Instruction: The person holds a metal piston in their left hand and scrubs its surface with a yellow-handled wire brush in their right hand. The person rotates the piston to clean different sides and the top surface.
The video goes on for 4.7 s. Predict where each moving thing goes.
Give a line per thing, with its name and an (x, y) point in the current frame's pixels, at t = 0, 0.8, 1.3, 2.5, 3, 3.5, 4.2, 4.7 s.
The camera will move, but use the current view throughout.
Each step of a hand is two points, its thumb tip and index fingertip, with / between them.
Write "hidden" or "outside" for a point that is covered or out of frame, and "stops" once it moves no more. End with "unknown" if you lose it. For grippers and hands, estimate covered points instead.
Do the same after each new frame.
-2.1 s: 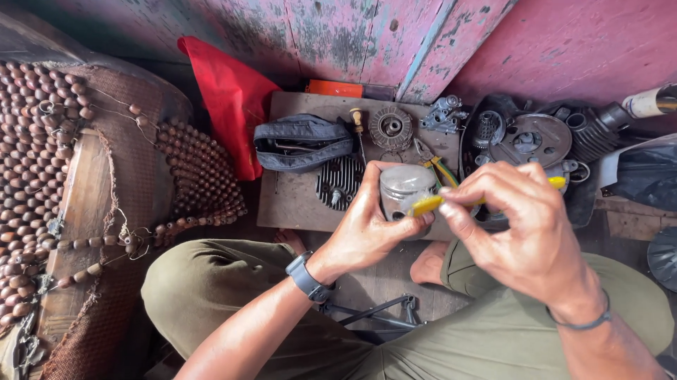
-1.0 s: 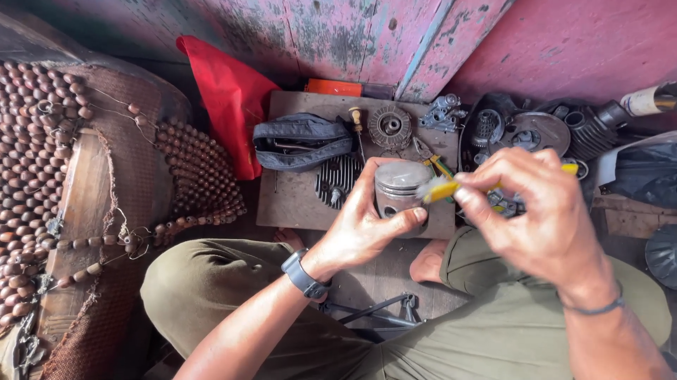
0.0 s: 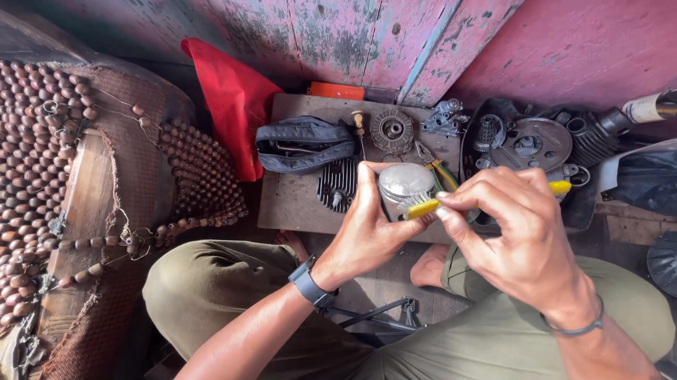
yellow-handled wire brush: (488, 197) (486, 193) (496, 187) (505, 189) (499, 192) (492, 197) (508, 191) (509, 188)
left hand: (431, 214)/(398, 177) (432, 213)/(392, 173) (430, 208)/(390, 166) (430, 213)/(402, 162) (421, 213)/(401, 164) (417, 219)/(397, 159) (417, 211)/(392, 155) (424, 208)/(394, 159)
right hand: (440, 208)/(449, 209) (442, 204)/(450, 207) (452, 193)/(462, 198) (461, 200)/(466, 199) (453, 202)/(461, 203) (442, 206)/(448, 208) (460, 197)/(468, 202) (461, 192)/(467, 195)

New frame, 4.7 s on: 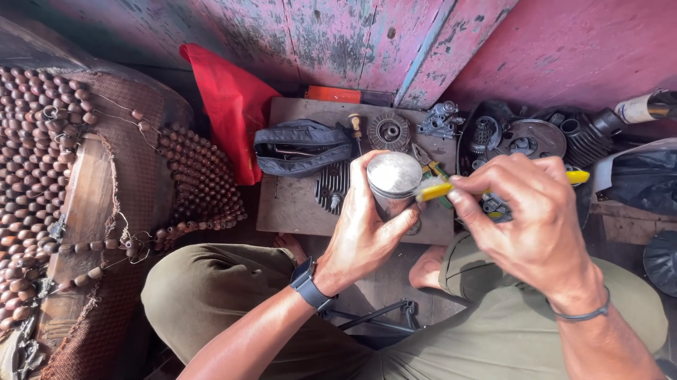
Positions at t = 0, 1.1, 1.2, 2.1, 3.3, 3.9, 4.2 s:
yellow-handled wire brush: (501, 185) (506, 180) (479, 194) (504, 181) (496, 185) (478, 194) (487, 190)
left hand: (419, 206)/(390, 158) (422, 204)/(388, 155) (414, 210)/(391, 157) (427, 209)/(387, 157) (421, 209)/(378, 168) (421, 214)/(390, 162) (421, 214)/(394, 159)
right hand: (456, 189)/(461, 193) (453, 184)/(465, 193) (426, 206)/(435, 207) (453, 187)/(463, 190) (445, 193)/(456, 197) (434, 202)/(446, 206) (435, 201)/(445, 203)

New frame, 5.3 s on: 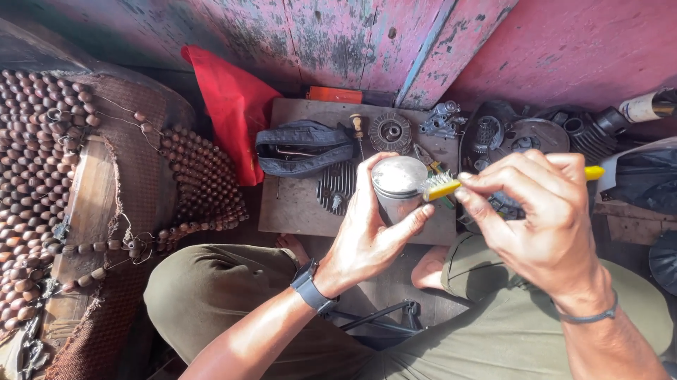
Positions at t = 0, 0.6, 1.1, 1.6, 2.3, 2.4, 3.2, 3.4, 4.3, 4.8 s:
yellow-handled wire brush: (513, 183) (494, 191) (508, 183) (517, 182) (501, 187) (514, 181) (498, 193) (516, 178) (486, 194) (493, 192)
left hand: (428, 210)/(395, 158) (425, 209)/(393, 161) (426, 208)/(396, 159) (425, 206)/(395, 153) (421, 205)/(391, 154) (424, 205)/(392, 153) (424, 214)/(405, 159) (425, 222)/(411, 168) (426, 224)/(416, 177) (427, 221)/(414, 174)
right hand: (457, 187)/(467, 192) (441, 200)/(447, 201) (457, 193)/(463, 194) (468, 184)/(473, 189) (444, 194)/(452, 197) (457, 183)/(470, 191) (455, 195)/(463, 198) (469, 182)/(480, 186) (443, 204)/(449, 205) (451, 199)/(460, 204)

